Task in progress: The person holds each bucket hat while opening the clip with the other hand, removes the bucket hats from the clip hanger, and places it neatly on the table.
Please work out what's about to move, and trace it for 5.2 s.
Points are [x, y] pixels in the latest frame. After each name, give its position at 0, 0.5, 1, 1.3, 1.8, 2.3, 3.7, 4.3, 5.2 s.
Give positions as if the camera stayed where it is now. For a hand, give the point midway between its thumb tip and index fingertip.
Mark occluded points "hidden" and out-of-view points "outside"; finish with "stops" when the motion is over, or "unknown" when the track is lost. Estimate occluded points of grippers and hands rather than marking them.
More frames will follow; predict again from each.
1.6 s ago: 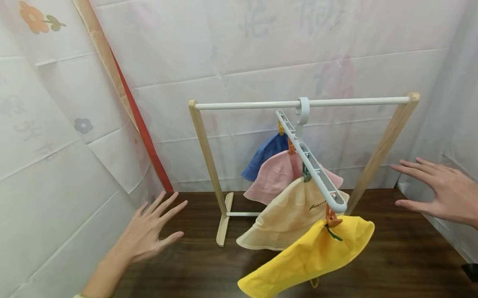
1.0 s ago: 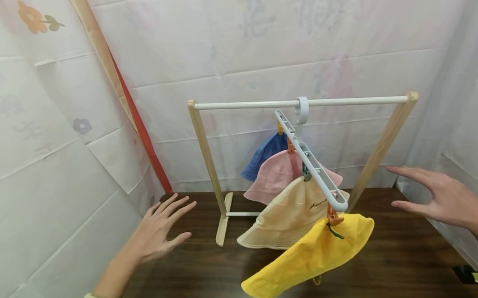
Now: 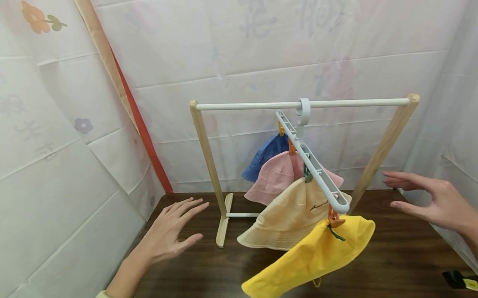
left hand: [199, 221] [202, 222] [206, 223] [212, 225] [219, 225] [222, 224] [237, 228] [241, 230] [252, 230]
right hand: [382, 191] [381, 193] [377, 194] [374, 195] [372, 196] [367, 197] [356, 201] [348, 201] [343, 204]

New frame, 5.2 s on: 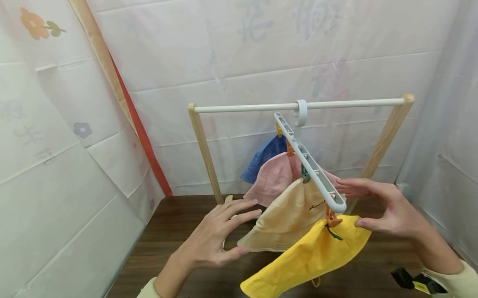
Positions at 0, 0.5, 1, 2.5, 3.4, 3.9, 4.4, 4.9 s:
left hand: [251, 231] [256, 232] [264, 237] [283, 265] [293, 277] [293, 281] [294, 281] [291, 271]
right hand: [341, 203] [336, 205] [334, 208] [326, 214] [328, 212] [327, 214] [324, 217] [319, 219]

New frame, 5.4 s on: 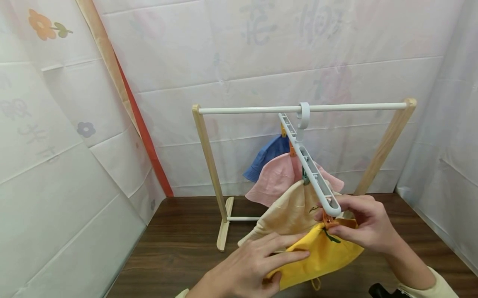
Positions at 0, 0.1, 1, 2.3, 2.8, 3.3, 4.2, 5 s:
left hand: [290, 267] [290, 267] [289, 265] [285, 260] [283, 261] [281, 259] [274, 257] [270, 257]
right hand: [320, 221] [321, 221] [324, 221] [324, 217] stops

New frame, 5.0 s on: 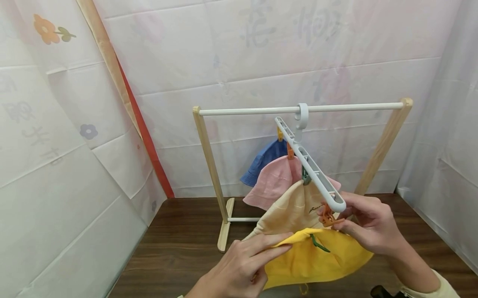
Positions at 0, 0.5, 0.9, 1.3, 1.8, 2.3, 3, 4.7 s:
yellow bucket hat: [308, 259] [306, 259] [302, 260] [299, 258] [297, 262] [291, 261] [284, 257] [273, 255]
pale blue clip hanger with colored clips: [305, 159] [308, 159] [310, 159] [311, 158] [313, 159] [314, 158] [317, 156] [312, 158]
left hand: [270, 256] [267, 256] [262, 257] [259, 255] [258, 255] [251, 253] [244, 252] [230, 249]
right hand: [326, 216] [332, 210] [335, 207] [340, 205] [346, 202] [354, 201] [360, 195] [353, 199]

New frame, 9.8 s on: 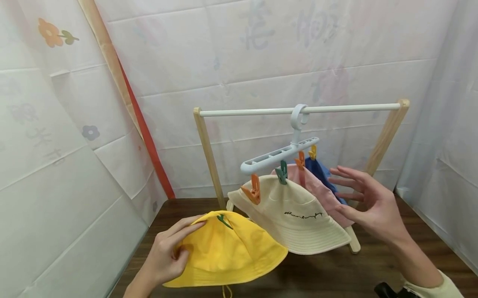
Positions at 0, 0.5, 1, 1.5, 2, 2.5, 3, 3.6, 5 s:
yellow bucket hat: [225, 249] [222, 251] [218, 251] [217, 251] [216, 252] stops
right hand: [331, 188] [328, 187] [325, 187] [324, 186] [321, 186] [316, 185] [311, 184] [307, 184] [305, 182]

